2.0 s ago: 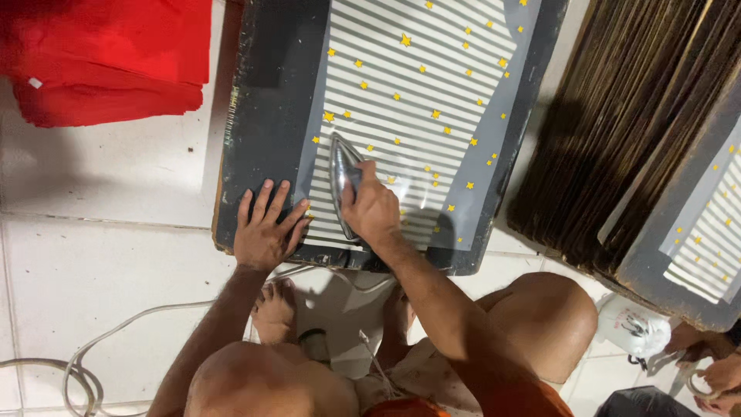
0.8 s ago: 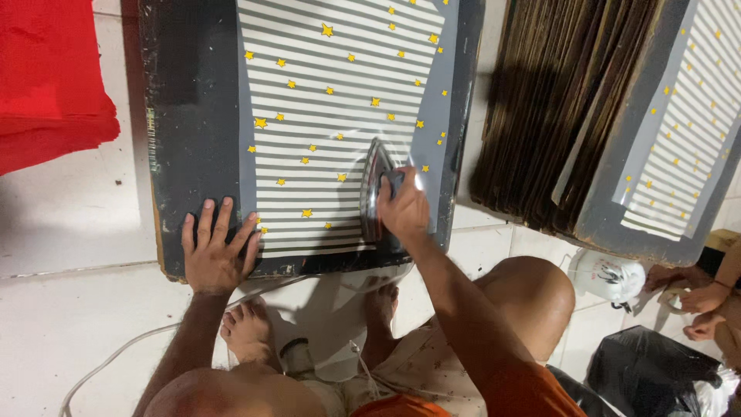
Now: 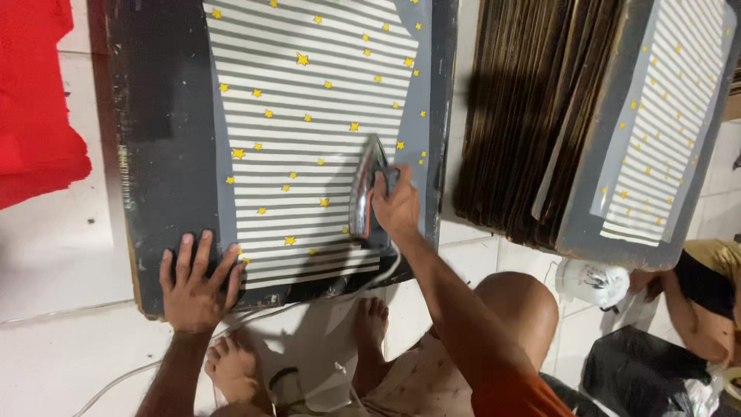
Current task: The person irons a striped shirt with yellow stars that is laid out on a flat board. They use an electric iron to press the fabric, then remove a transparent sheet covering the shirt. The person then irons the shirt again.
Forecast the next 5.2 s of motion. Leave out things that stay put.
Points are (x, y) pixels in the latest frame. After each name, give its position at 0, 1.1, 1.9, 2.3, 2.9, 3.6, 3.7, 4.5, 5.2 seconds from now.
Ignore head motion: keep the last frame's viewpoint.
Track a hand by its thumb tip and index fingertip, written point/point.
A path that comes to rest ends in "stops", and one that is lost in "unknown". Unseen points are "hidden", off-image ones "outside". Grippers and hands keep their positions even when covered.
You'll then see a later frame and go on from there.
chrome electric iron: (374, 197) (375, 189) (350, 236) (328, 201) (322, 202) (282, 186) (275, 173) (294, 245) (257, 267)
left hand: (239, 272)/(240, 251) (237, 274)/(240, 254) (281, 298)/(261, 257) (279, 298)/(260, 257) (279, 297)/(260, 257) (281, 295)/(261, 254) (279, 295)/(260, 254) (279, 299)/(259, 260) (243, 320)/(233, 294)
right hand: (381, 180)/(389, 177) (380, 181)/(392, 174) (347, 235)/(357, 225) (326, 189)/(339, 180) (320, 195)/(332, 184) (276, 181)/(287, 165) (266, 164)/(279, 151) (289, 247)/(298, 230) (257, 288)/(256, 267)

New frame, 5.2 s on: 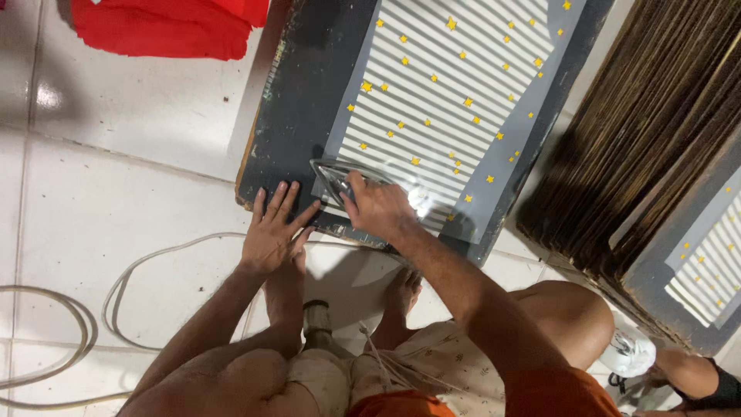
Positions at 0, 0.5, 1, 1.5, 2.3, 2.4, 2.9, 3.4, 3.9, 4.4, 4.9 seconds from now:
chrome electric iron: (353, 189) (366, 194) (373, 193) (441, 199) (458, 182) (461, 180) (482, 117) (493, 118) (523, 86) (524, 82) (527, 81)
left hand: (315, 234)/(319, 206) (317, 236)/(323, 212) (317, 236)/(323, 209) (314, 236)/(323, 210) (370, 203)/(360, 153) (371, 202)/(361, 152) (369, 202)/(359, 149) (369, 201)/(358, 146) (370, 200)/(359, 147) (372, 199)/(367, 147) (371, 199)/(366, 148)
right hand: (347, 207)/(351, 189) (348, 209)/(355, 195) (354, 205)/(355, 184) (427, 208)/(432, 192) (464, 174)/(475, 172) (464, 173)/(477, 171) (485, 106)/(495, 107) (510, 101)/(511, 104) (556, 64)/(560, 74) stops

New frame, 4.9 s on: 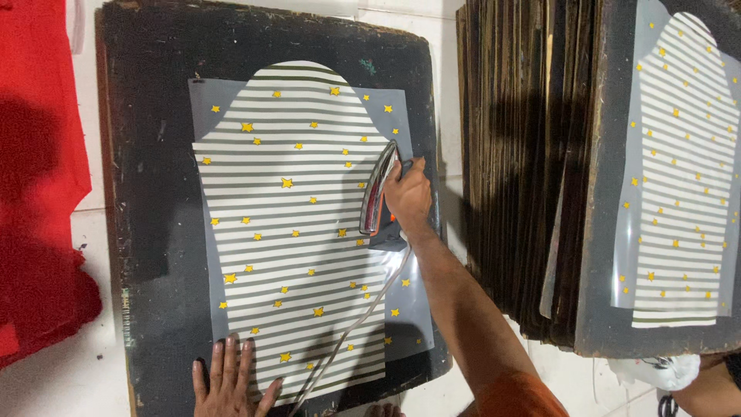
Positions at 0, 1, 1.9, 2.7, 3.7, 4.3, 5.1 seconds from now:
chrome electric iron: (383, 193) (357, 162) (345, 137) (347, 129) (307, 130) (292, 118) (292, 123)
left hand: (281, 387)/(249, 345) (283, 386)/(249, 346) (273, 384)/(252, 348) (259, 363)/(252, 347) (278, 378)/(253, 344) (289, 386)/(255, 345) (288, 385)/(253, 346)
right hand: (399, 169)/(410, 169) (359, 137)/(374, 136) (343, 113)/(359, 111) (345, 100)/(360, 100) (300, 103)/(312, 102) (285, 93)/(298, 91) (283, 89)/(298, 91)

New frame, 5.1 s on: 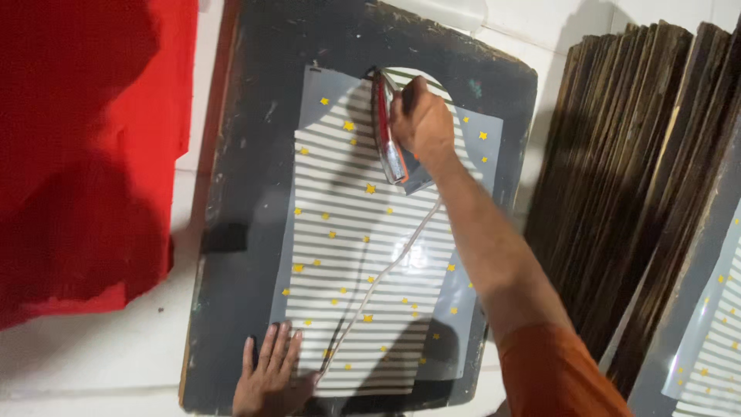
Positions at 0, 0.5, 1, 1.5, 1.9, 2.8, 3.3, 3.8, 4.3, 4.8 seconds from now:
chrome electric iron: (396, 130) (367, 161) (368, 157) (368, 156) (367, 156) (311, 193) (311, 191) (311, 193) (314, 193) (308, 196)
right hand: (400, 95)/(411, 99) (365, 140)/(379, 136) (365, 138)/(377, 134) (367, 137)/(378, 135) (367, 137)/(378, 132) (307, 173)/(324, 174) stops

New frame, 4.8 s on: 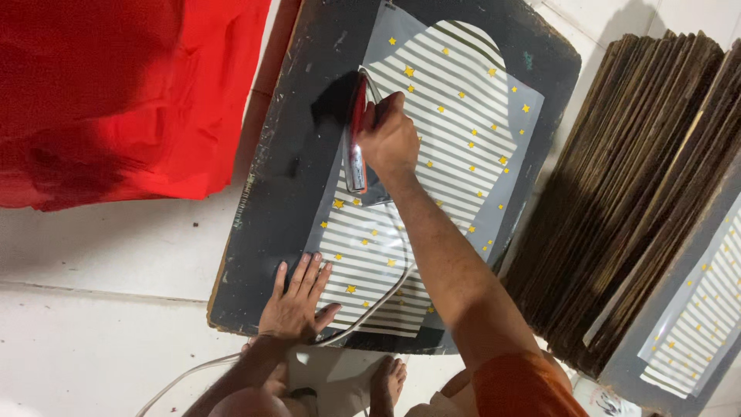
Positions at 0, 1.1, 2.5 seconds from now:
chrome electric iron: (365, 136) (394, 128) (411, 157)
right hand: (372, 111)/(382, 118) (371, 108)/(381, 110) (390, 145)/(395, 144)

